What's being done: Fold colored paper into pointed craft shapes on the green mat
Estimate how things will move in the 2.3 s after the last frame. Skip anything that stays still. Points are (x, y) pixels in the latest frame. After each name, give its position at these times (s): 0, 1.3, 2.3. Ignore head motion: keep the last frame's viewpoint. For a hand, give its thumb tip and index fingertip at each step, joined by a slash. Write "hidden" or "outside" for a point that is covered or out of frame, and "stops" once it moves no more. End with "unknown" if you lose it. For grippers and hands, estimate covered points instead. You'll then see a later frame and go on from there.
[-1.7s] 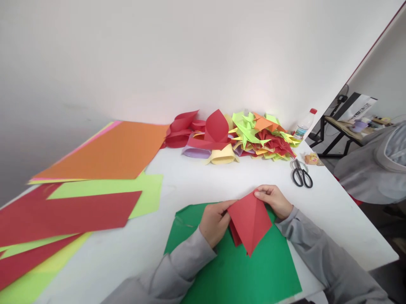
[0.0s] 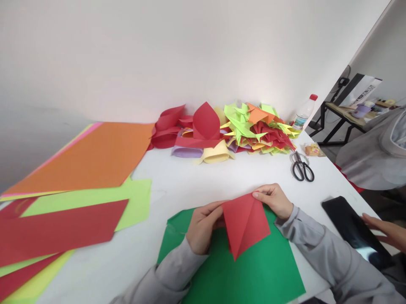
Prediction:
folded red paper square: (246, 224) (247, 212) (246, 208)
left hand: (228, 203)/(234, 201) (246, 221)/(239, 203) (247, 226)/(240, 208)

